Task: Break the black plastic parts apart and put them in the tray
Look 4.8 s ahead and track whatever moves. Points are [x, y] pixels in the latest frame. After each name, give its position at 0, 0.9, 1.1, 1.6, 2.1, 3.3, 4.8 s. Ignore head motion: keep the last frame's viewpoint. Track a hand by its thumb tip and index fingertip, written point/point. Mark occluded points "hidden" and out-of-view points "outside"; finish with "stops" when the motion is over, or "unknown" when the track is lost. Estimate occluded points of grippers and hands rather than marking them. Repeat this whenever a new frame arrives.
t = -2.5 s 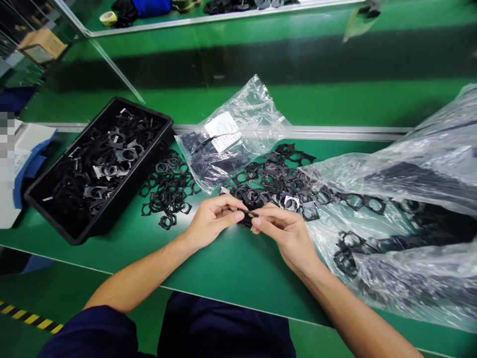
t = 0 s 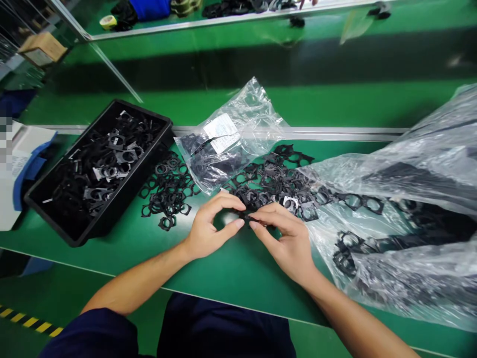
black plastic ring frame: [245, 216] [251, 214] [248, 211] [249, 215] [245, 198] hidden hidden
left hand: [244, 219]/[244, 211] [242, 214]/[248, 210] [239, 210]/[243, 205] [244, 213]/[245, 209] [211, 182]/[216, 180] [193, 196]/[194, 194] [244, 213]/[247, 204]
right hand: [252, 219]/[245, 219] [259, 209]/[257, 208] [254, 210]/[254, 211] [253, 214]/[253, 213] [256, 207]/[251, 198] [257, 211]/[249, 213] [252, 214]/[247, 210]

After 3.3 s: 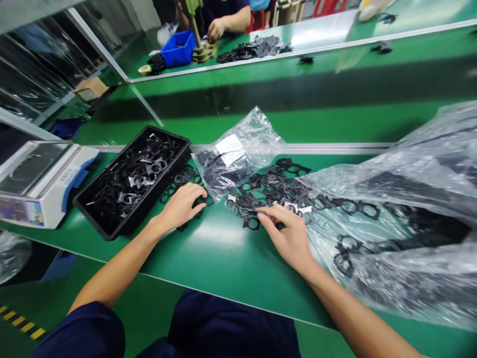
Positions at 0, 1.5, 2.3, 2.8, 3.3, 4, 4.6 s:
black plastic ring frame: hidden [254, 209] [249, 213] [247, 215] [249, 216] [247, 215] [251, 212]
left hand: [206, 202]/[206, 200] [248, 214]/[251, 206] [243, 213]/[241, 212] [242, 210]/[241, 209] [244, 215]/[245, 213] stops
right hand: [259, 211]/[253, 214] [254, 212]/[251, 211] [250, 216]/[255, 214] [247, 220]/[252, 218] [249, 219]/[249, 219] [255, 218]/[247, 215] [258, 210]/[256, 208]

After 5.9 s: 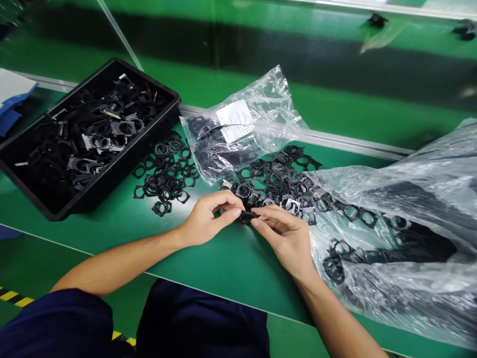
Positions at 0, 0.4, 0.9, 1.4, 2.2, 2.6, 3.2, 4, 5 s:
left hand: [242, 208]/[242, 212] [245, 215]/[245, 211] [246, 211]/[246, 209] [247, 210]/[242, 207] [250, 221]/[246, 219] [251, 216]/[242, 214] [249, 211]/[241, 211] stops
right hand: [251, 219]/[250, 211] [251, 219]/[253, 213] [252, 216]/[255, 217] [252, 216]/[251, 214] [255, 212]/[259, 225] [254, 213]/[258, 224] [256, 213]/[255, 218] [251, 214]/[251, 220] [252, 215]/[250, 227]

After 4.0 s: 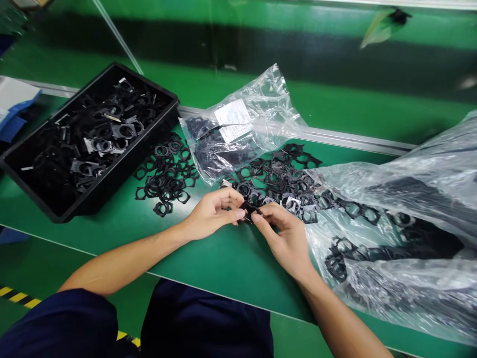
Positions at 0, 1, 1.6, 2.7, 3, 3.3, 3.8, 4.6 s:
black plastic ring frame: [250, 212] [249, 216] [247, 222] [248, 218] [247, 223] [251, 218] [248, 214] [248, 214]
left hand: [250, 214]/[241, 208] [248, 212]/[245, 211] [242, 224]/[247, 220] [246, 214]/[247, 213] [242, 218]/[245, 221] [246, 214]/[245, 213] [249, 208]/[242, 209] [239, 210]/[239, 213]
right hand: [251, 212]/[251, 219] [251, 213]/[250, 226] [249, 218]/[249, 231] [252, 213]/[251, 227] [252, 221]/[249, 224] [256, 218]/[253, 213] [251, 217]/[251, 213] [254, 219]/[255, 217]

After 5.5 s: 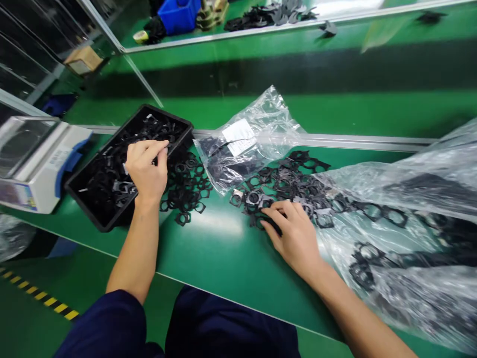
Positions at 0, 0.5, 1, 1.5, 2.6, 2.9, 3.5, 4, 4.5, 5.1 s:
black plastic ring frame: hidden [268, 205] [280, 206] [259, 212] [254, 214] [256, 219] stops
left hand: [164, 146]/[170, 142] [188, 160]/[192, 158] [197, 166]/[198, 168] [245, 203]/[245, 201] [253, 216]/[248, 205] [253, 221]/[257, 210] [254, 224]/[257, 214] [255, 226]/[255, 215] [251, 217]/[248, 219] [250, 218]/[248, 219]
right hand: [264, 217]/[259, 212] [270, 211]/[263, 210] [286, 203]/[285, 206] [267, 212]/[272, 212] [257, 221]/[260, 209] [259, 220]/[261, 213] [259, 220]/[260, 216] [259, 222]/[260, 223] [262, 221]/[261, 222] [263, 222]/[261, 224]

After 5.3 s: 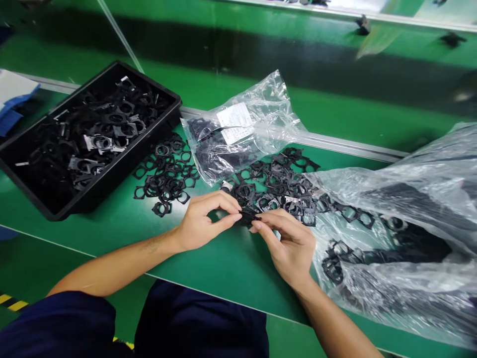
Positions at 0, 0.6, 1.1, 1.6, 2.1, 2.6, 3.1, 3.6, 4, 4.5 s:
left hand: [242, 215]/[237, 216] [243, 218]/[243, 217] [243, 219]/[242, 217] [242, 219]/[241, 220] [239, 217]/[246, 222] [241, 216]/[243, 214] [241, 220]/[241, 224] [242, 221]/[242, 223] [241, 224]/[242, 227] [237, 224]/[241, 227]
right hand: [255, 219]/[253, 221] [255, 218]/[253, 219] [258, 222]/[259, 222] [258, 225]/[260, 227] [255, 214]/[263, 216] [255, 222]/[253, 223] [256, 223]/[252, 229] stops

